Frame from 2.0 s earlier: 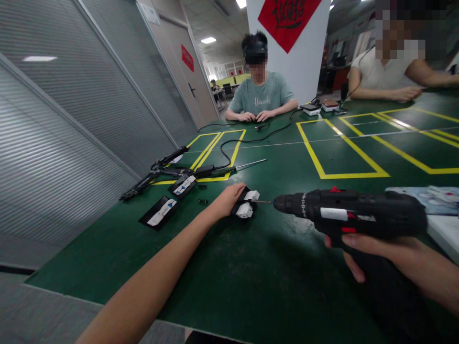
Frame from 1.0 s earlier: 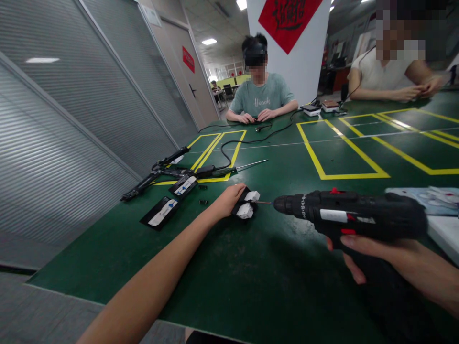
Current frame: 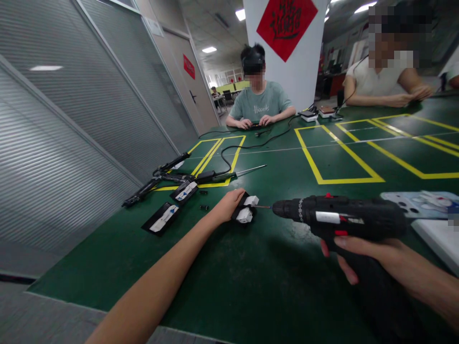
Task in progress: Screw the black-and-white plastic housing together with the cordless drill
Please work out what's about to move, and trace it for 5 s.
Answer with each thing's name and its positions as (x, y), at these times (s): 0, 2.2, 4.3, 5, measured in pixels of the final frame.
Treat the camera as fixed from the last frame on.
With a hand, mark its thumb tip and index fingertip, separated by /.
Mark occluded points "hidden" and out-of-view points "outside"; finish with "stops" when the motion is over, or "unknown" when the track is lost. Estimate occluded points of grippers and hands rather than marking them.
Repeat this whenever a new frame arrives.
right hand: (337, 237)/(327, 251) (337, 238)/(328, 247) (342, 235)/(328, 243) (340, 230)/(335, 256)

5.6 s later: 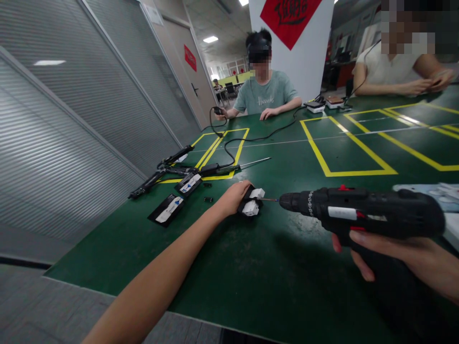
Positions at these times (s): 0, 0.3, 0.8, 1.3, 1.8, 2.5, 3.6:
right hand: (353, 234)/(344, 248) (353, 236)/(341, 251) (352, 237)/(340, 249) (350, 234)/(333, 238) (350, 229)/(337, 241) (350, 233)/(331, 239) (353, 237)/(339, 245)

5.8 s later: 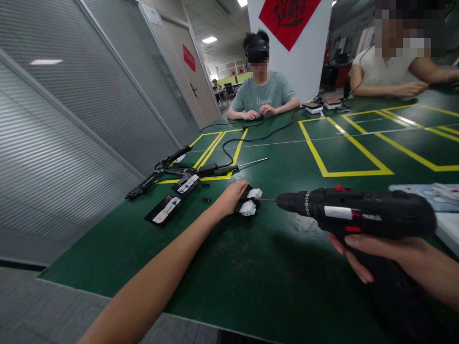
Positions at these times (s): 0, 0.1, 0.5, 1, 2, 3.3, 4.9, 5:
left hand: (252, 188)/(251, 194) (252, 189)/(251, 194) (251, 188)/(252, 194) (250, 186)/(252, 194) (251, 198)/(259, 189) (252, 192)/(253, 197) (254, 194)/(257, 203) (254, 193)/(256, 203)

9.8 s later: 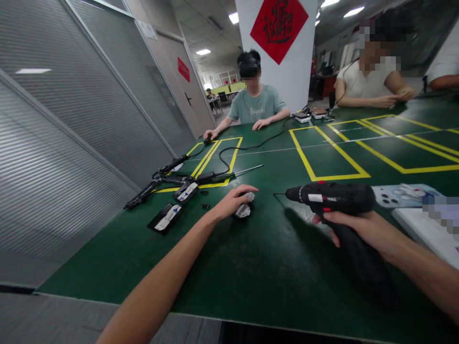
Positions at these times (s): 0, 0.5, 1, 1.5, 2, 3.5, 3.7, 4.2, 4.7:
black cordless drill: (334, 207) (310, 220) (314, 226) (311, 223) stops
left hand: (249, 200)/(259, 192) (250, 200)/(252, 201) (247, 202)/(248, 200) (248, 203)/(248, 202) (248, 203)/(249, 202) (242, 195)/(249, 193) (243, 196)/(250, 193) (255, 200)/(247, 187) (257, 197)/(259, 188)
right hand: (323, 213)/(318, 221) (307, 234)/(296, 196) (327, 235)/(305, 209) unknown

